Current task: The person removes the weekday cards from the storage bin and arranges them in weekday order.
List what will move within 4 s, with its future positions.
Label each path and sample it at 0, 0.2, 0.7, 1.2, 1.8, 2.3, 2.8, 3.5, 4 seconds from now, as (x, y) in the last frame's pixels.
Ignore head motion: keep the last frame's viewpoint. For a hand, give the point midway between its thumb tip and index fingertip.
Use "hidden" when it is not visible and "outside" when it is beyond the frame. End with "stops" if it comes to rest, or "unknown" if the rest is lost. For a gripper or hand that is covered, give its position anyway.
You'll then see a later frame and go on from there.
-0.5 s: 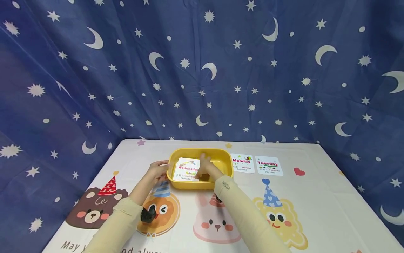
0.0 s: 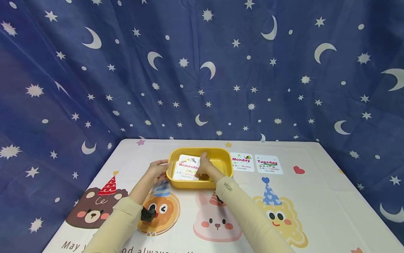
white Wednesday card: (187, 168) (188, 167) (191, 166) (190, 165) (192, 162) (197, 165) (208, 173) (230, 173) (251, 172)
right hand: (199, 164) (200, 163) (199, 163) (199, 160) (201, 157) (207, 158) (220, 165) (241, 167) (263, 166)

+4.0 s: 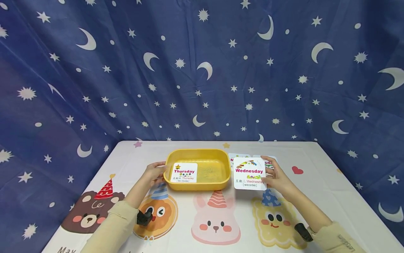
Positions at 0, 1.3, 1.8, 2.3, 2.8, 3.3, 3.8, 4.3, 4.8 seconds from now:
white Wednesday card: (249, 173) (289, 168) (293, 166) stops
right hand: (261, 167) (301, 167) unknown

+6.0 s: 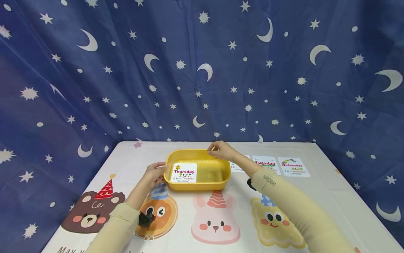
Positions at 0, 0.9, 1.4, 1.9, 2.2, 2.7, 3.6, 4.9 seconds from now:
white Thursday card: (184, 173) (184, 173) (184, 173) (184, 173) (183, 173) (184, 171) (182, 170) (192, 163)
right hand: (208, 153) (187, 164) (190, 166) unknown

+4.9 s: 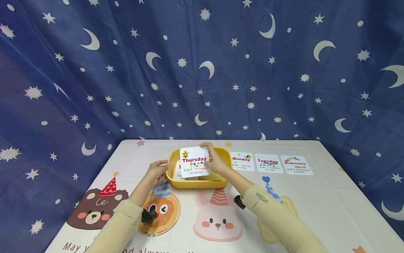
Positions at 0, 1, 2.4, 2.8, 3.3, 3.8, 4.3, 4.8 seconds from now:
white Thursday card: (194, 162) (228, 175) (248, 181) (245, 185) stops
right hand: (201, 155) (235, 167) (253, 176) (250, 181) (249, 180) (248, 180) (250, 177) (248, 171)

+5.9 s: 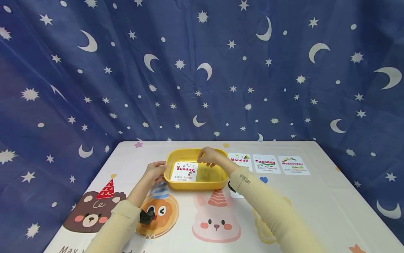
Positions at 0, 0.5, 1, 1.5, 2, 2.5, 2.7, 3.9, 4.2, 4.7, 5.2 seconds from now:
white Sunday card: (184, 171) (184, 171) (184, 172) (184, 172) (184, 170) (183, 169) (184, 169) (201, 161) (214, 163) (241, 168) (266, 178)
right hand: (197, 161) (187, 166) (189, 166) (189, 171) (188, 169) (189, 165) (191, 161) (206, 149) (219, 150) (246, 156) (270, 166)

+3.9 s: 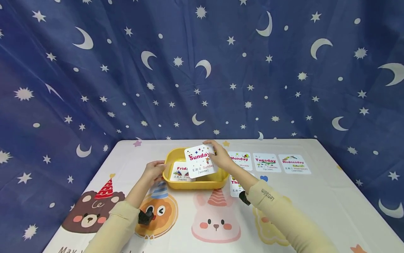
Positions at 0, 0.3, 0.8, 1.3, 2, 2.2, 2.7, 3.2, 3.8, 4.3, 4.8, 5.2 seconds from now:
white Sunday card: (200, 161) (213, 162) (241, 167) (266, 177) (262, 173) (256, 168) (239, 164) (213, 164) (210, 169) stops
right hand: (205, 149) (218, 149) (246, 155) (270, 166) (267, 162) (261, 158) (243, 153) (218, 153) (215, 159) (211, 165) (192, 169) (186, 170)

